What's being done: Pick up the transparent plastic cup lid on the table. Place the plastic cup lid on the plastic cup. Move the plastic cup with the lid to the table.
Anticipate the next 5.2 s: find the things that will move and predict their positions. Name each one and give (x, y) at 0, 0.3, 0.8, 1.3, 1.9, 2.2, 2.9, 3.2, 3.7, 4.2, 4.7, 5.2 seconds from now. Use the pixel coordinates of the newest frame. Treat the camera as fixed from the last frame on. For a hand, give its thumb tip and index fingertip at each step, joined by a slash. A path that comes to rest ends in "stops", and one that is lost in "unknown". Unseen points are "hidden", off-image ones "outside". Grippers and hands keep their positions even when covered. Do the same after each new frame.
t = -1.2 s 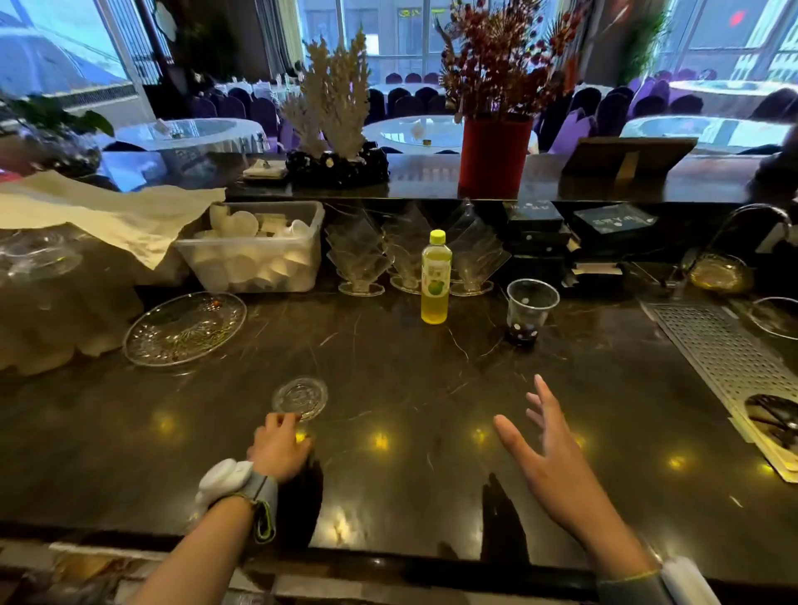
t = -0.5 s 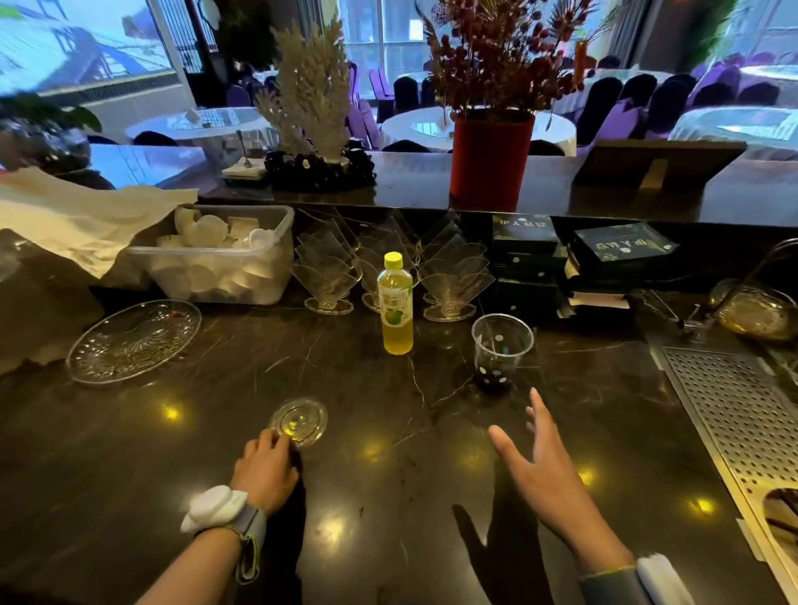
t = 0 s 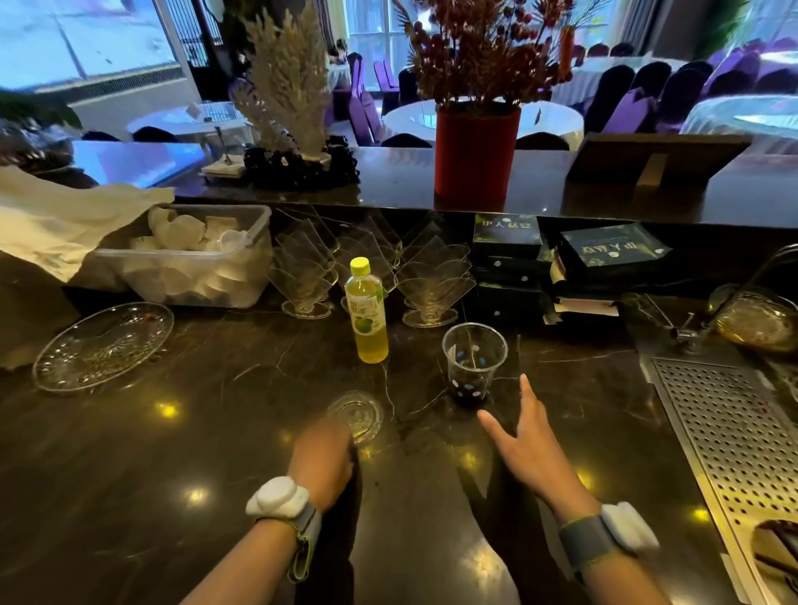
transparent plastic cup lid: (354, 418) (363, 417) (437, 323) (444, 361) (416, 421) (403, 457) (403, 458) (403, 459) (406, 455) (406, 457) (414, 453) (422, 380)
clear plastic cup with dark contents: (473, 363) (473, 363) (469, 366) (444, 379) (419, 436) (407, 471) (406, 473) (407, 473) (410, 470) (410, 472) (415, 466) (421, 396)
left hand: (349, 460)/(343, 434) (362, 452)/(355, 439) (420, 336)/(412, 331) (425, 374)/(418, 367) (397, 442)/(383, 435) (381, 481)/(364, 468) (383, 479)/(363, 437) (391, 474)/(388, 428) (432, 431)/(434, 392) (440, 436)/(439, 396) (448, 453)/(442, 397) (438, 416)/(447, 351)
right hand: (478, 411)/(525, 370) (466, 389)/(517, 350) (450, 380)/(496, 335) (431, 396)/(461, 347) (398, 466)/(426, 406) (382, 515)/(415, 427) (431, 453)/(424, 415) (435, 450)/(425, 418) (434, 448)/(422, 413) (437, 444)/(420, 416) (439, 449)/(426, 416) (478, 444)/(470, 426)

